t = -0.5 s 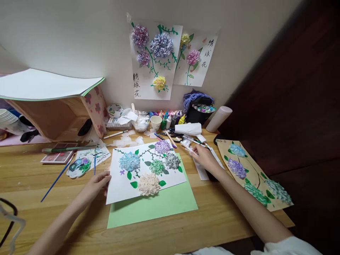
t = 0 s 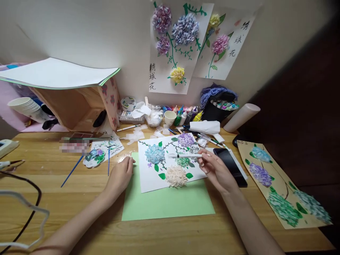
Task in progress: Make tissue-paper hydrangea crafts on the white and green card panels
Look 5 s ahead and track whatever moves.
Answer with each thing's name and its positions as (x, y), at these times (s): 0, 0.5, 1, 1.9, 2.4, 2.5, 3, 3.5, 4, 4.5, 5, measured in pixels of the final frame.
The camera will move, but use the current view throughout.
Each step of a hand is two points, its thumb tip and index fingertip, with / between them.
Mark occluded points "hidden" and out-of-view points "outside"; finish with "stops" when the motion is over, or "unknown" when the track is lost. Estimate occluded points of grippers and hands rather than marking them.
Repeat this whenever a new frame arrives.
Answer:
white brush pen: (185, 155) (160, 161) (230, 145) (152, 174) (153, 176) stops
left hand: (134, 160)/(136, 166) (144, 168)/(145, 169) (137, 168)/(133, 180) (140, 172)/(139, 164) stops
right hand: (200, 154)/(196, 154) (146, 158)/(149, 164) (207, 137)/(209, 142) (146, 173)/(144, 172) (147, 174)/(145, 174) stops

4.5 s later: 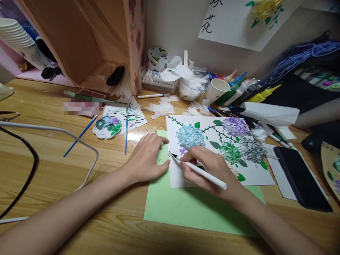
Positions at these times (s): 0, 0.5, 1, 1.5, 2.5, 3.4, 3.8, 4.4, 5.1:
white brush pen: (200, 171) (197, 172) (197, 170) (197, 174) (199, 174) (199, 176) (206, 179) (201, 180) (201, 181)
left hand: (169, 159)/(169, 145) (169, 159)/(169, 144) (169, 159)/(168, 144) (169, 159)/(169, 144) (169, 159)/(170, 144) (169, 159)/(170, 144) (165, 155)/(170, 145) (176, 171)/(170, 145) (176, 172)/(170, 145)
right hand: (187, 165)/(185, 166) (185, 166)/(184, 167) (186, 164)/(186, 167) (185, 167)/(185, 170) (188, 167)/(188, 171) (186, 168)/(187, 172) (191, 169)/(192, 173) (181, 168)/(188, 177) (182, 168)/(190, 179)

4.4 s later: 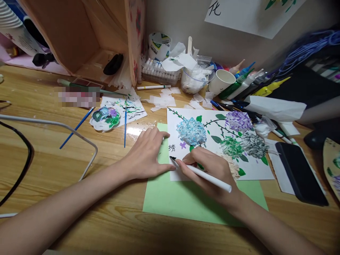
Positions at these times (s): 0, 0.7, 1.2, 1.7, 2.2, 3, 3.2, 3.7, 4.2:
white brush pen: (201, 174) (202, 175) (204, 174) (204, 174) (206, 177) (207, 173) (207, 174) (207, 170) (221, 195)
left hand: (175, 165)/(170, 138) (176, 166)/(170, 139) (177, 170)/(170, 139) (177, 170)/(170, 139) (177, 171)/(170, 139) (176, 170)/(171, 139) (176, 169)/(171, 139) (177, 171)/(171, 139) (177, 179)/(172, 139)
right hand: (182, 162)/(188, 171) (182, 162)/(190, 172) (184, 162)/(192, 173) (184, 159)/(191, 169) (186, 163)/(198, 176) (188, 159)/(196, 172) (186, 160)/(196, 173) (188, 158)/(194, 167) (193, 175)/(201, 186)

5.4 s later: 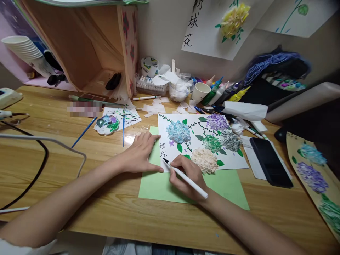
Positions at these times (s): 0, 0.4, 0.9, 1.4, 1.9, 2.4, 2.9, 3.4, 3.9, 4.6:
white brush pen: (186, 178) (185, 179) (186, 180) (186, 179) (187, 182) (188, 182) (187, 186) (191, 189) (237, 172) (286, 153)
left hand: (164, 170)/(162, 138) (164, 171)/(162, 138) (164, 171)/(162, 139) (164, 171)/(162, 139) (162, 173)/(162, 139) (160, 157)/(161, 139) (160, 156)/(161, 139) (158, 153)/(159, 138) (136, 131)/(140, 140) (161, 133)/(157, 132)
right hand: (173, 169)/(173, 169) (172, 170)/(172, 172) (173, 169)/(174, 173) (174, 169)/(175, 174) (173, 172)/(173, 178) (175, 171)/(175, 178) (174, 174)/(176, 183) (177, 177)/(172, 176) unknown

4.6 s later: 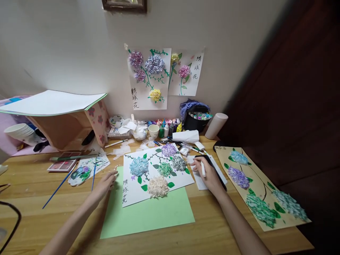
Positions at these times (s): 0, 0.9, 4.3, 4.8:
white card with tissue hydrangeas: (154, 173) (154, 173) (158, 175) (185, 171)
white brush pen: (202, 168) (187, 170) (249, 185) (335, 254)
left hand: (120, 174)/(121, 173) (172, 169)/(170, 163) (130, 168)/(129, 161) (161, 158)/(157, 157)
right hand: (196, 163)/(193, 162) (184, 166)/(183, 168) (243, 184)/(241, 179) (307, 234)/(311, 235)

